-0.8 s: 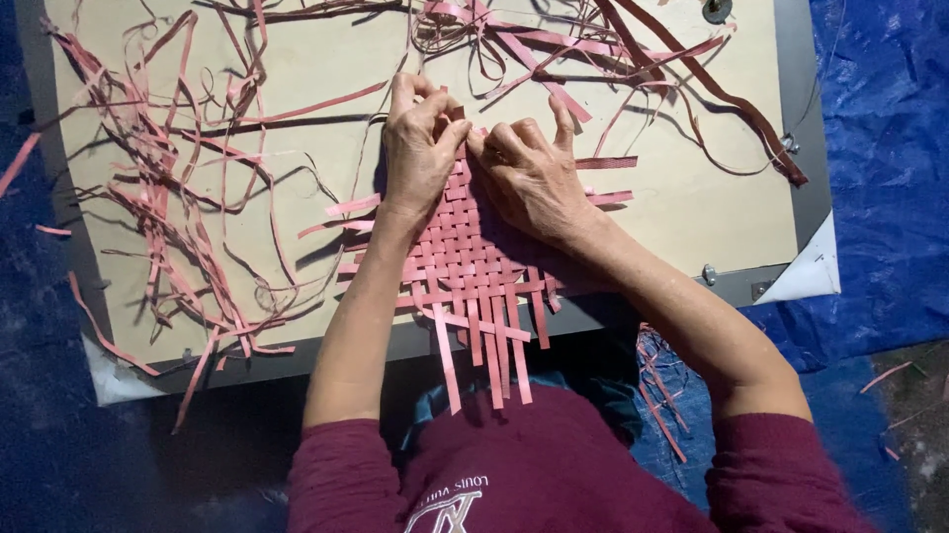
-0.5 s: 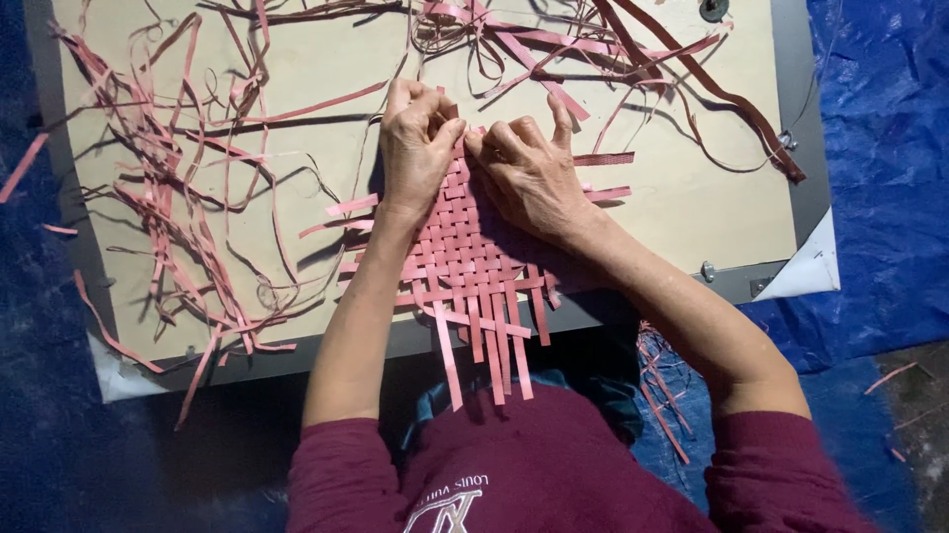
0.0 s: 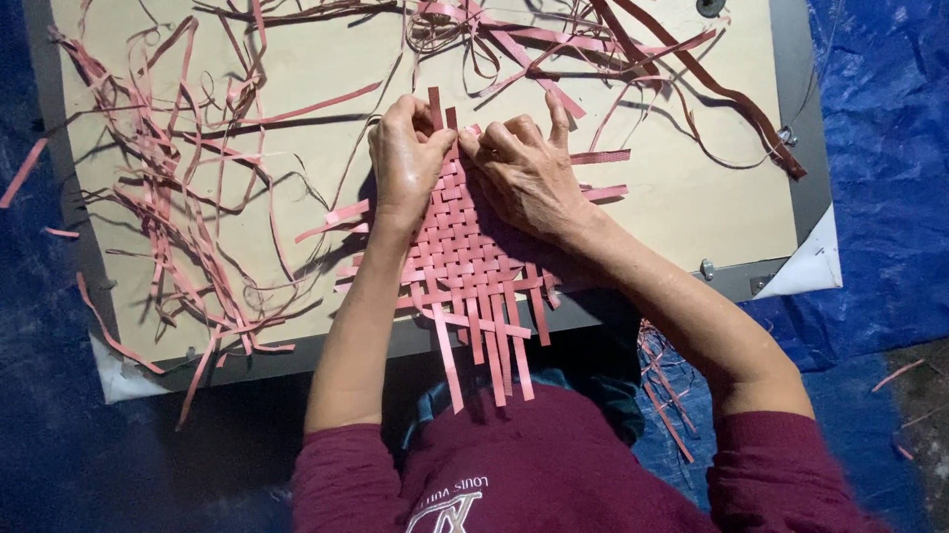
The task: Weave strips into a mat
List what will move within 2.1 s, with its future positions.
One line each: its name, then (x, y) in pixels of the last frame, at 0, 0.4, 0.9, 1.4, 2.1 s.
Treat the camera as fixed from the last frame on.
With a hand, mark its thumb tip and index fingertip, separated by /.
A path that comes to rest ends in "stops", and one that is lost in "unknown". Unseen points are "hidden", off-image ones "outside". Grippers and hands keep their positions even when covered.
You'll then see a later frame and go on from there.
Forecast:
left hand: (450, 130)/(437, 123) (450, 128)/(433, 136) (433, 137)/(441, 139) (437, 147)/(440, 127) (420, 163)/(441, 137)
right hand: (475, 155)/(459, 125) (474, 155)/(465, 131) (482, 150)/(474, 129) (477, 121)/(488, 121) (476, 129)/(486, 127)

